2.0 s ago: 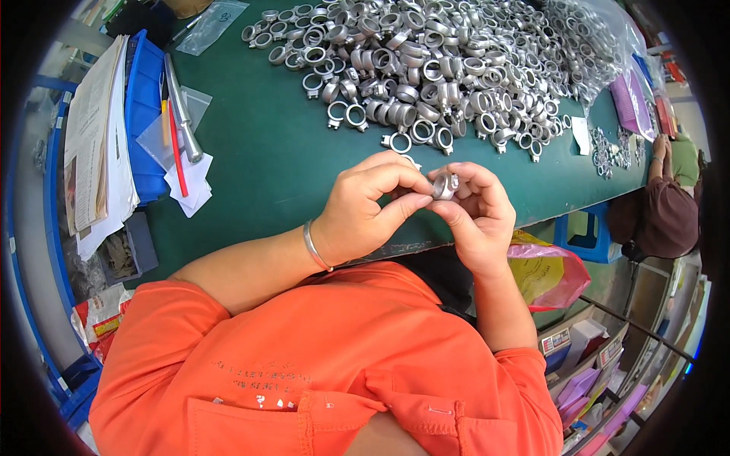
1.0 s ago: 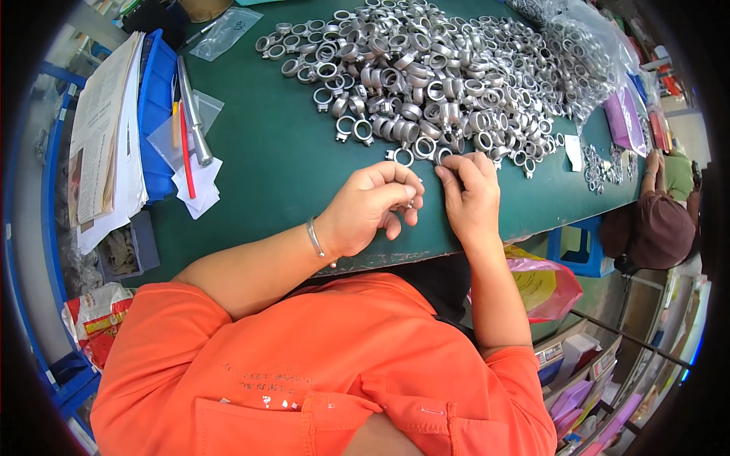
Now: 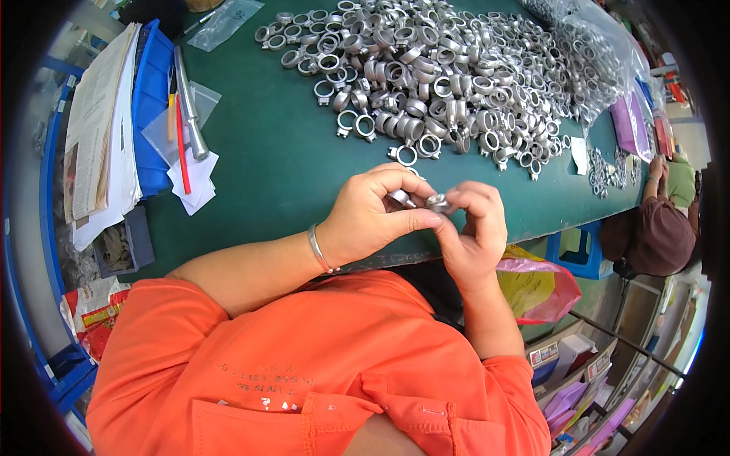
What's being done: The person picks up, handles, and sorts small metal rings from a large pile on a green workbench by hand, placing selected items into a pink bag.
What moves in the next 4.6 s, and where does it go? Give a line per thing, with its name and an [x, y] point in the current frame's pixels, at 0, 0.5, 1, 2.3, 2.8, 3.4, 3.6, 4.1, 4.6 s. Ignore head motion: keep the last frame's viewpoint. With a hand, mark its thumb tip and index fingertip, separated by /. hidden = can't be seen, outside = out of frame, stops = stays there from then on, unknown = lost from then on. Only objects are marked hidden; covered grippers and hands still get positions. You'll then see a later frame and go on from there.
silver metal ring: [437, 203] [377, 185] [392, 188] hidden hidden hidden hidden hidden hidden
silver metal ring: [414, 176] [414, 176] [436, 189] [390, 184] [389, 200] hidden hidden hidden hidden
silver metal ring: [429, 145] [436, 155] [429, 161] [429, 161] [429, 161] [429, 161] [430, 162] [433, 181] [448, 181]
silver metal ring: hidden hidden hidden [447, 166] [440, 186] [411, 196] [384, 168] hidden hidden
bunch of silver metal rings: hidden hidden hidden hidden hidden [396, 209] [392, 183] [391, 185] [389, 191]
left hand: [429, 209]/[433, 195] [391, 157]/[381, 175] [426, 196]/[428, 194] [425, 187]/[425, 183] [424, 204]/[428, 194] [415, 171]/[430, 187] [402, 155]/[405, 162] [421, 190]/[420, 188] [416, 195]/[421, 186]
right hand: [434, 214]/[452, 199] [433, 168]/[440, 160] [427, 211]/[439, 202] [449, 168]/[448, 163] [460, 177]/[435, 174] [435, 205]/[432, 198] [440, 172]/[443, 164] [428, 199]/[432, 190] [432, 200]/[467, 183]

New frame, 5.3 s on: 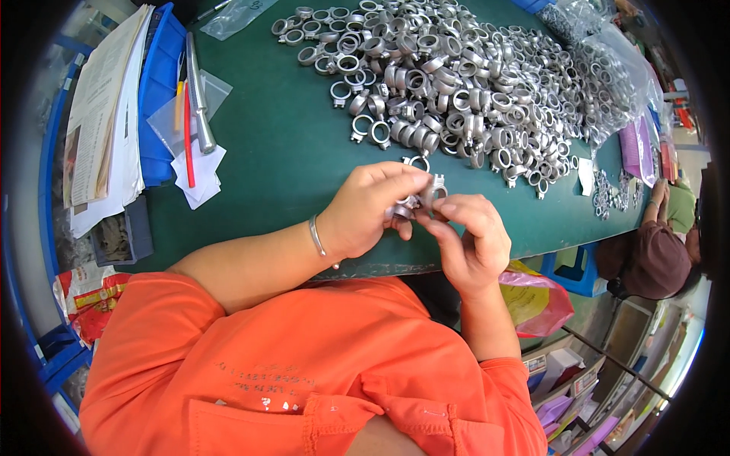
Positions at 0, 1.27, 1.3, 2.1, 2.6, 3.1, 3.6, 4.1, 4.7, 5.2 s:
silver metal ring: [419, 164] [419, 164] [419, 164] [419, 164] [419, 164] [419, 164] [419, 164] [419, 164] [419, 164] [439, 186]
bunch of silver metal rings: [404, 207] [398, 194] [397, 193] [387, 169] [400, 195] [404, 183] [439, 175] [557, 248] hidden hidden
left hand: [419, 176]/[432, 182] [429, 210]/[434, 198] [428, 206]/[433, 195] [418, 175]/[416, 173] [425, 207]/[427, 198] [435, 195]/[433, 186] [438, 186]/[438, 159] [419, 178]/[432, 177] [391, 145]/[393, 117] [423, 196]/[432, 163]
right hand: [434, 213]/[449, 205] [456, 208]/[466, 188] [453, 211]/[472, 190] [438, 195]/[447, 193] [468, 185]/[456, 173] [442, 200]/[451, 183] [454, 159]/[425, 140] [573, 235]/[568, 219] [559, 257]/[568, 250] [438, 200]/[442, 194]

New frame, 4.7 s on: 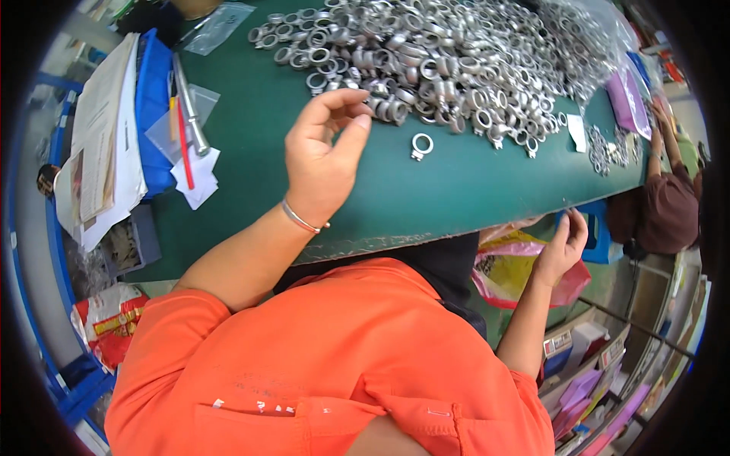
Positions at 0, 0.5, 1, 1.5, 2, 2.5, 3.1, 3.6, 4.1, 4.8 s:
silver metal ring: [422, 144] [422, 154] [426, 165] [423, 159] [426, 161] [571, 58] hidden hidden hidden hidden
silver metal ring: hidden hidden hidden hidden hidden hidden [449, 109] [418, 146] [421, 157] [432, 163]
left hand: [366, 120]/[364, 94] [408, 166]/[412, 133] [412, 179]/[413, 169] [411, 162]/[417, 158] [410, 168]/[414, 160] [402, 170]/[403, 166] [387, 143]/[391, 136] [402, 156]/[407, 138] [409, 174]/[414, 164] [403, 161]/[410, 150]
right hand: [565, 217]/[573, 209] [425, 168]/[428, 162] [425, 174]/[429, 166] [421, 180]/[424, 153] [430, 176]/[433, 155] [577, 59]/[570, 47] [457, 115]/[461, 100] [431, 157]/[431, 147] [420, 176]/[424, 149] [430, 177]/[446, 162]

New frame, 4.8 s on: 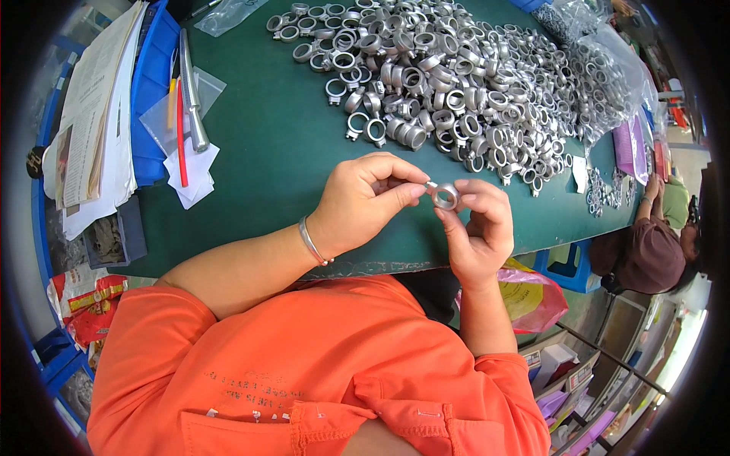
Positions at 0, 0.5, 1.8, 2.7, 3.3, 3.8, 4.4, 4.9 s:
silver metal ring: [445, 196] [408, 187] [389, 185] hidden hidden hidden hidden hidden
silver metal ring: hidden hidden [463, 156] [436, 188] [440, 201] [413, 203] hidden hidden
silver metal ring: hidden hidden hidden [479, 165] [479, 165] [479, 165] [439, 200] [458, 209]
bunch of silver metal rings: hidden hidden hidden [391, 195] [394, 197] [395, 211] [399, 201] [400, 223]
left hand: [417, 189]/[424, 178] [406, 169]/[425, 165] [422, 193]/[424, 188] [428, 210]/[426, 196] [426, 210]/[428, 198] [417, 178]/[433, 190] [429, 212]/[428, 203] [417, 202]/[426, 202]
right hand: [440, 209]/[461, 199] [471, 137]/[478, 126] [465, 165]/[476, 157] [460, 197]/[467, 175] [429, 215]/[450, 187] [449, 202]/[459, 189] [436, 213]/[444, 204] [450, 225]/[483, 194]

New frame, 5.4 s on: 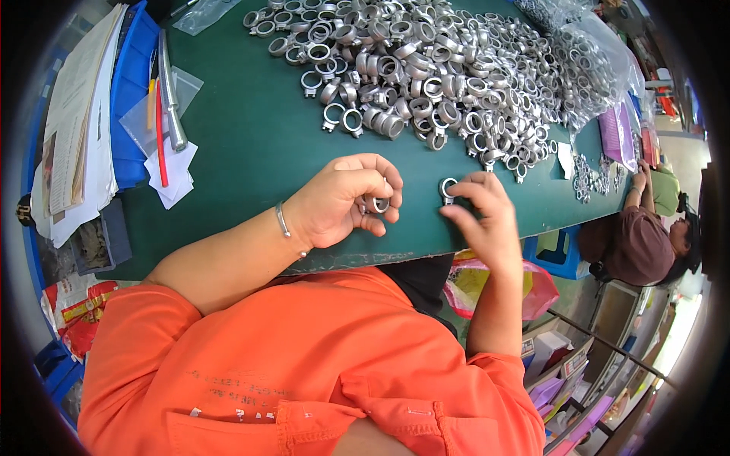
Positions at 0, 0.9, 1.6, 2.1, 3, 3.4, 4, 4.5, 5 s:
silver metal ring: [449, 189] [418, 190] [400, 185] hidden hidden hidden hidden hidden hidden
silver metal ring: hidden hidden hidden [420, 178] [432, 187] [411, 202] [417, 184] [416, 180] [400, 184]
bunch of silver metal rings: [370, 205] [381, 200] [378, 198] [373, 188] [376, 188] [376, 206] [374, 188] [373, 186] [368, 198]
left hand: [390, 179]/[395, 185] [406, 207]/[408, 200] [382, 155]/[406, 167] [402, 177]/[405, 177] [406, 196]/[412, 186] [395, 161]/[411, 180] [407, 196]/[406, 185] [408, 187]/[408, 182] [378, 144]/[408, 171]
right hand: [456, 201]/[463, 189] [412, 211]/[420, 179] [430, 187]/[434, 181] [417, 194]/[423, 186] [425, 191]/[444, 175] [420, 190]/[415, 176] [415, 175]/[413, 172] [414, 177]/[411, 171] [390, 203]/[414, 194]

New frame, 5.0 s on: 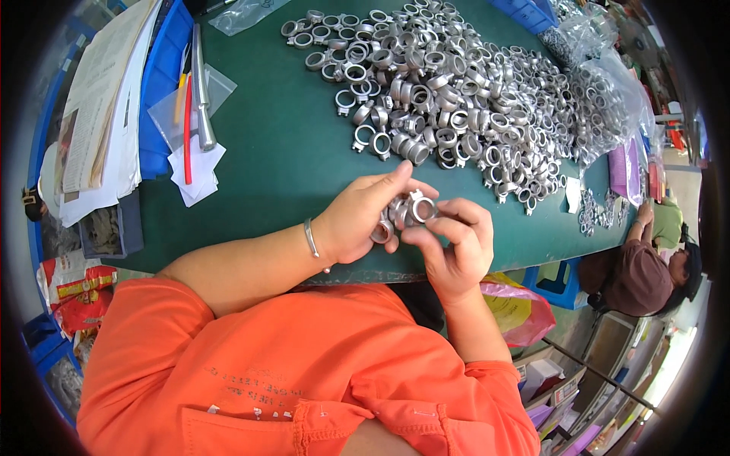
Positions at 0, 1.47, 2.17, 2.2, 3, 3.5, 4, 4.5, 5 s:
silver metal ring: hidden [453, 201] [438, 207] [438, 207] [435, 208] [417, 212] hidden hidden hidden
silver metal ring: hidden hidden [469, 194] [469, 194] [469, 194] [469, 194] [443, 207] [438, 197] hidden
bunch of silver metal rings: [391, 219] [391, 202] [392, 199] [392, 199] [395, 206] [389, 221] [401, 215] [394, 197] [395, 222]
left hand: [406, 168]/[430, 196] [424, 206]/[421, 203] [422, 208]/[421, 206] [422, 209]/[421, 206] [426, 213]/[425, 213] [415, 190]/[432, 200] [427, 208]/[432, 201] [419, 201]/[421, 189] [418, 214]/[423, 206]
right hand: [411, 226]/[435, 220] [452, 219]/[470, 184] [428, 222]/[429, 213] [428, 222]/[429, 213] [424, 221]/[428, 212] [428, 240]/[423, 221] [440, 222]/[447, 217] [429, 211]/[442, 182] [438, 182]/[403, 169]

